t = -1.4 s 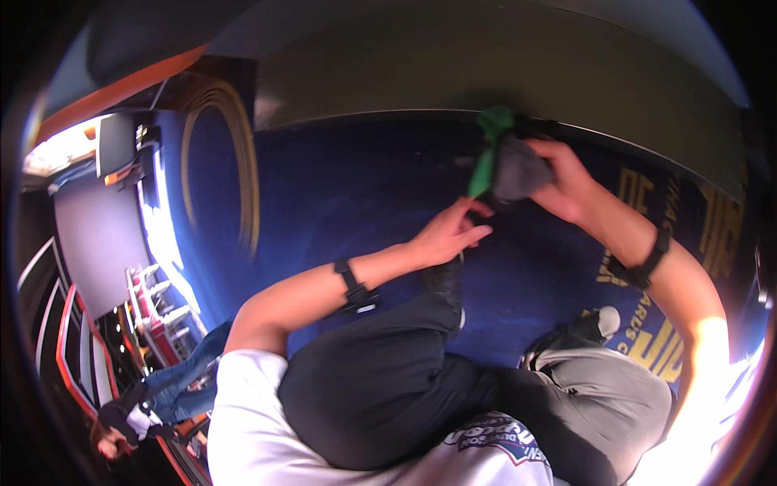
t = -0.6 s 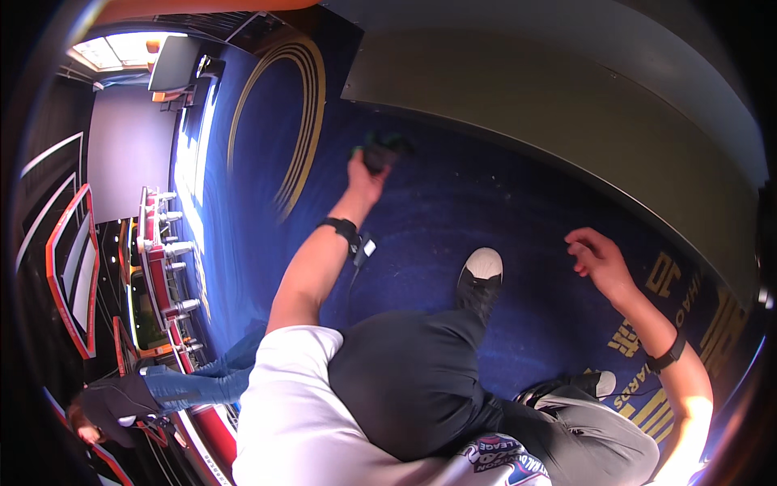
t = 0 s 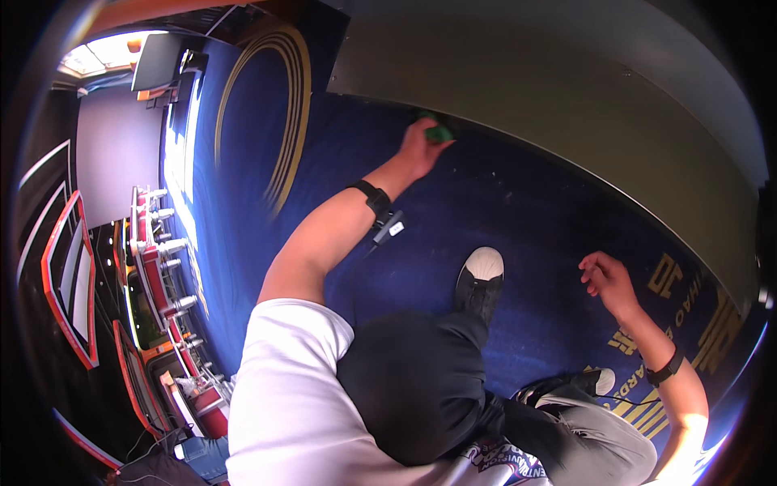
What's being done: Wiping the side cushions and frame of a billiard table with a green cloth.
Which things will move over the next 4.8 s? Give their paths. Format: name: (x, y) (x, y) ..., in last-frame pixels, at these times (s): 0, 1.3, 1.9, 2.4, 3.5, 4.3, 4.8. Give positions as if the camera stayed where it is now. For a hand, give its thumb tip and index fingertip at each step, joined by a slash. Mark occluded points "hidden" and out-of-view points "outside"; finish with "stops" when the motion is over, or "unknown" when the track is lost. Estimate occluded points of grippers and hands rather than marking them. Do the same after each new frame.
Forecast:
green and grey cloth: (437, 130) (428, 124) (420, 119) (585, 189) (611, 202) (611, 223) (612, 195)
left hand: (434, 115)/(437, 112) (444, 117)/(445, 116) (398, 110)/(402, 104) (596, 186)/(601, 183) (588, 183)/(595, 177) (613, 187)/(624, 197) (598, 182)/(607, 172)
right hand: (588, 264)/(581, 266) (588, 289)/(584, 287) (591, 291)/(591, 287) (598, 287)/(599, 283) (587, 295)/(589, 289) (644, 239)/(623, 236) (619, 226)/(639, 195)

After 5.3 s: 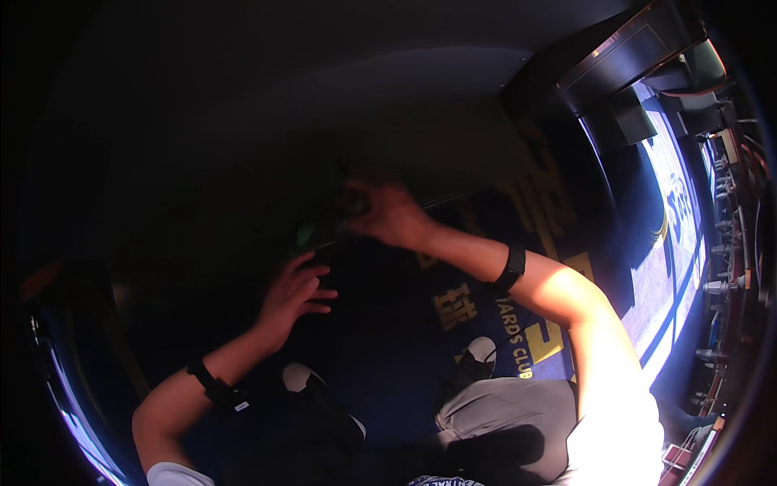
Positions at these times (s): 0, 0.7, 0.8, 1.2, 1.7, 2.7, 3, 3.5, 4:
green and grey cloth: (328, 216) (418, 122) (404, 129) (508, 79) (511, 71) (375, 93) (486, 94) (361, 120) (467, 74)
left hand: (314, 280)/(320, 269) (352, 377)/(357, 374) (348, 376)/(353, 372) (348, 384)/(354, 379) (343, 384)/(347, 380) (340, 382)/(344, 379) (334, 369)/(340, 365) (348, 380)/(353, 378) (329, 356)/(339, 350)
right hand: (362, 203)/(360, 164) (416, 138)/(425, 114) (407, 147)/(409, 123) (500, 84)/(516, 76) (508, 78)/(520, 73) (386, 122)/(384, 103) (468, 99)/(477, 90) (352, 134)/(353, 125) (424, 71)/(439, 64)

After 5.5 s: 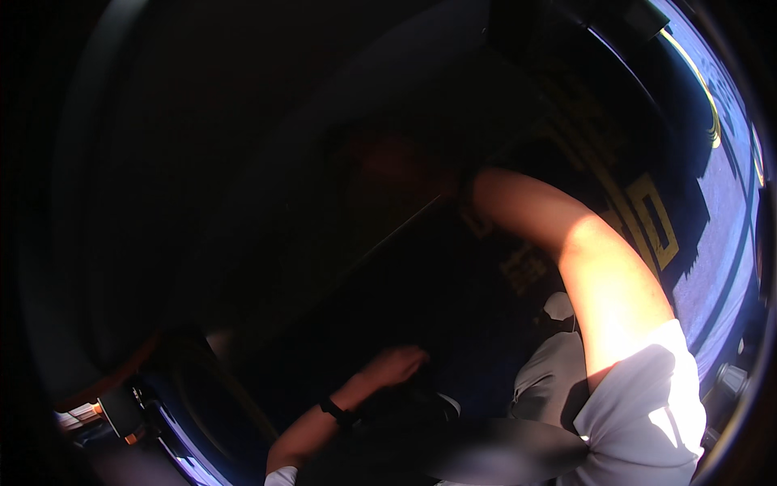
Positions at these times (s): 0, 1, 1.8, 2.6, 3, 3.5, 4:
green and grey cloth: hidden hidden (307, 195) (262, 212) (253, 218) (263, 197) (282, 179)
left hand: (421, 358)/(428, 352) (420, 352)/(428, 345) (346, 246)/(339, 225) (249, 241)/(254, 218) (265, 219)/(266, 201) (257, 222)/(256, 206) (296, 185)/(285, 176)
right hand: (366, 152)/(350, 134) (445, 86)/(439, 75) (335, 197)/(308, 179) (374, 209)/(361, 206) (391, 209)/(377, 207) (393, 215)/(384, 212) (389, 225)/(382, 224)

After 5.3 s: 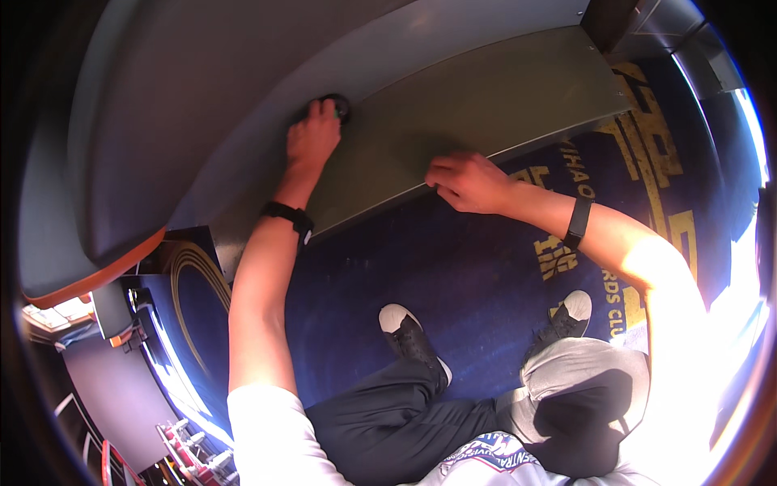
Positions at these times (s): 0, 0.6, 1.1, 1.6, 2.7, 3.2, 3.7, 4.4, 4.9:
green and grey cloth: (330, 109) (408, 75) (271, 161) (217, 281) (308, 95) (256, 152) (283, 145) (226, 204) (252, 177)
left hand: (328, 125)/(319, 114) (412, 77)/(410, 69) (269, 171)/(262, 166) (189, 266)/(189, 278) (331, 88)/(315, 83) (245, 153)/(232, 154) (286, 135)/(269, 133) (220, 210)/(207, 206) (247, 174)/(235, 183)
right hand: (443, 187)/(439, 184) (445, 190)/(445, 187) (438, 199)/(433, 195) (459, 181)/(447, 179) (452, 196)/(438, 194) (460, 195)/(446, 192) (461, 205)/(448, 202) (452, 210)/(441, 213) (456, 220)/(446, 222)

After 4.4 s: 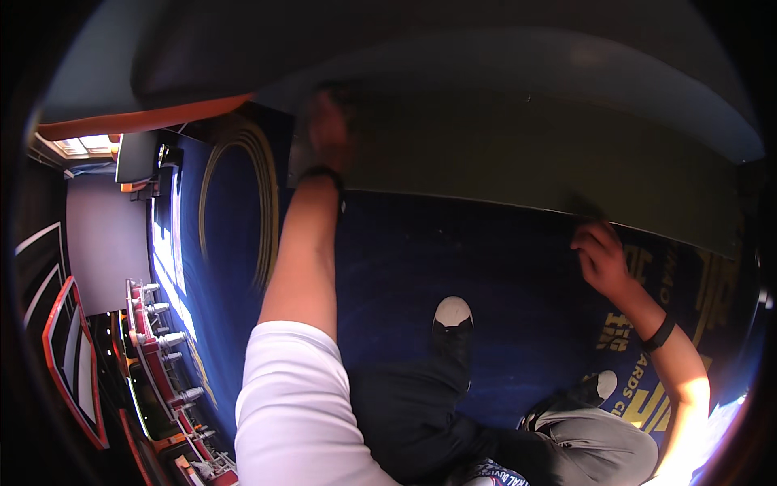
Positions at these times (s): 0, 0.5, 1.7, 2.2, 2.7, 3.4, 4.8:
green and grey cloth: (333, 100) (379, 88) hidden hidden (544, 98) (575, 117) (589, 128)
left hand: (322, 103)/(310, 91) (377, 82)/(355, 84) (375, 101)/(360, 89) (575, 108)/(580, 89) (591, 140)/(584, 125) (610, 171)/(605, 140) (472, 347)/(487, 347)
right hand: (584, 248)/(577, 246) (580, 258)/(575, 256) (565, 248)/(559, 246) (590, 247)/(581, 247) (580, 242)/(569, 243) (589, 243)/(580, 244) (573, 160)/(573, 131)

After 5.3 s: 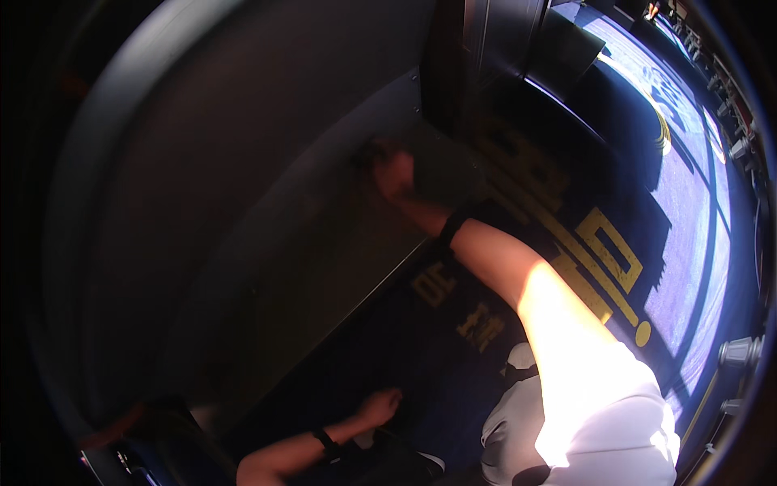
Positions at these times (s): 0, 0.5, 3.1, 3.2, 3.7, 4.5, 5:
green and grey cloth: (374, 153) (343, 135) (388, 156) (408, 145) (315, 270) (329, 299) (201, 284)
left hand: (395, 401)/(399, 396) (393, 406)/(396, 402) (397, 411)/(400, 403) (414, 398)/(420, 390) (371, 363)/(377, 350) (341, 306)/(326, 292) (210, 301)/(196, 288)
right hand: (393, 141)/(396, 128) (326, 185)/(319, 154) (386, 160)/(398, 155) (408, 140)/(424, 133) (315, 226)/(313, 219) (307, 260)/(289, 234) (298, 320)/(261, 300)

